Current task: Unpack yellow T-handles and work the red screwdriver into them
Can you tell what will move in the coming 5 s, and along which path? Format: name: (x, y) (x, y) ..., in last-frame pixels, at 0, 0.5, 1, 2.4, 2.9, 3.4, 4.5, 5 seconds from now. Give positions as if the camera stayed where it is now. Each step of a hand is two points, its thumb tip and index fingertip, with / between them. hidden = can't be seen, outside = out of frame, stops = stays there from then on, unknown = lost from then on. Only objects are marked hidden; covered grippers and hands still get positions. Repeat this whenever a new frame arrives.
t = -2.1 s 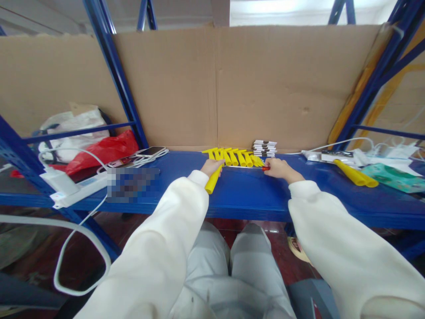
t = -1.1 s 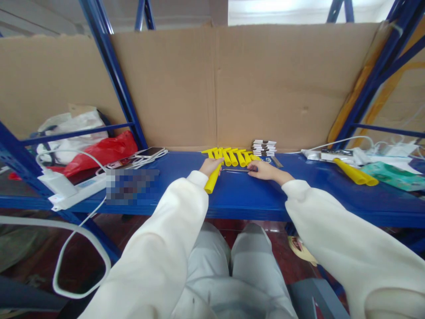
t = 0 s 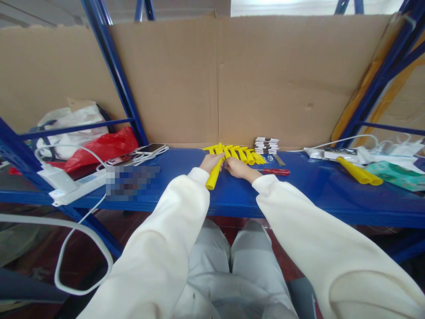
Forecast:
yellow T-handle scraper: (216, 172) (216, 172) (215, 172) (232, 169) (261, 165) (259, 167) (222, 163) (224, 168)
left hand: (224, 154)/(225, 159) (224, 154)/(223, 159) (224, 154)/(223, 159) (243, 151)/(243, 156) (266, 150)/(270, 154) (262, 152)/(267, 156) (231, 150)/(231, 149) (235, 157)/(237, 159)
right hand: (225, 166)/(224, 168) (228, 162)/(226, 164) (267, 160)/(268, 159) unknown

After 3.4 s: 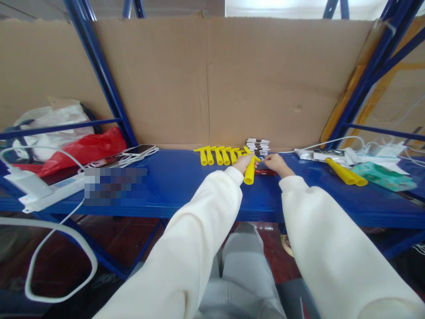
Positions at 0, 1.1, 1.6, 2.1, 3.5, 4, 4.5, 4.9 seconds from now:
yellow T-handle scraper: (251, 168) (213, 165) (215, 169) (217, 168) (228, 166) stops
thin metal blade: hidden hidden hidden hidden (240, 162) (258, 161) (270, 160) (270, 160)
left hand: (253, 153)/(259, 157) (222, 151)/(223, 151) (226, 159)/(228, 160) (228, 161)/(230, 161) (231, 170)/(233, 161) stops

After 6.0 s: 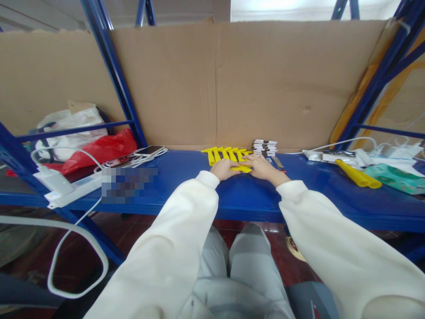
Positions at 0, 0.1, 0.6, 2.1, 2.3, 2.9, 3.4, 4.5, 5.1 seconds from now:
right hand: (246, 168)/(236, 162) (247, 168)/(237, 163) (249, 166)/(240, 164) (258, 164)/(254, 160) (259, 164)/(255, 162) stops

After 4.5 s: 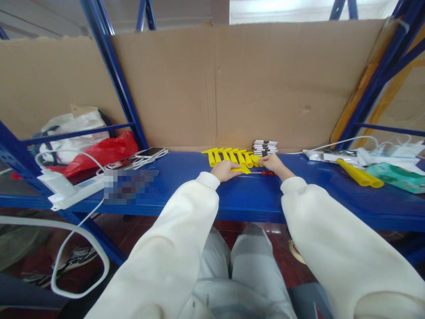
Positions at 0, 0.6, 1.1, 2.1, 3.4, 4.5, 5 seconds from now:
yellow T-handle scraper: (237, 169) (237, 166) (239, 163) (209, 144) (204, 157) (202, 153) (202, 153)
left hand: (240, 173)/(242, 167) (240, 173)/(239, 159) (237, 170)/(238, 160) (211, 150)/(206, 154) (210, 164)/(214, 158) (214, 157)/(222, 156) (214, 156)/(221, 156)

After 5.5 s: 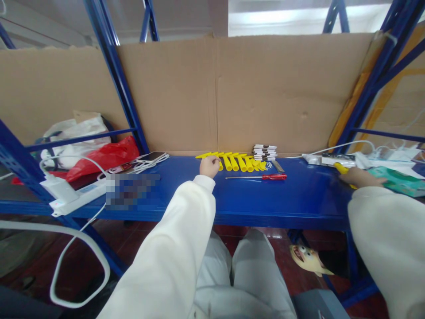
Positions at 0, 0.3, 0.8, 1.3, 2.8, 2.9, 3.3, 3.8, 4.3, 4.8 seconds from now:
yellow T-handle scraper: (345, 173) (344, 170) (288, 138) (239, 155) (235, 166) (233, 165) (223, 162) (223, 162) (206, 158) (212, 159)
black and white card sleeve: (320, 160) (320, 160) (278, 125) (225, 147) (229, 156) (228, 157) (227, 159) (227, 157) (241, 157) (262, 151)
left hand: (215, 161)/(222, 161) (215, 161)/(223, 161) (216, 161)/(221, 159) (220, 154)/(217, 146) (226, 156)/(227, 152) (225, 154)/(225, 151) (217, 149)/(216, 150) (211, 142)/(218, 148) (211, 152)/(207, 153) (213, 154)/(212, 151)
right hand: (335, 172)/(338, 169) (339, 171)/(337, 166) (287, 144)/(287, 136) (243, 161)/(239, 153) (235, 160)/(238, 159) (235, 159)/(239, 162) (234, 159)/(240, 164) (234, 161)/(239, 166) (249, 149)/(254, 154) (271, 147)/(272, 147)

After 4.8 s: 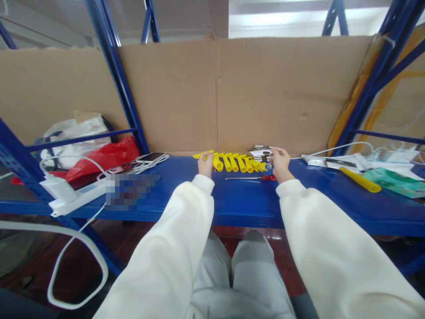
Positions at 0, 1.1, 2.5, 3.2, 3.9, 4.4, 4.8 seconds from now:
red screwdriver: (261, 178) (261, 178) (261, 178) (260, 177) (263, 166) stops
yellow T-handle scraper: (211, 159) (214, 161) hidden (219, 172) (219, 176) stops
right hand: (271, 148)/(272, 148) (271, 148)/(275, 144) (260, 175)/(265, 178) (261, 180)/(263, 177) (265, 170)/(267, 166) stops

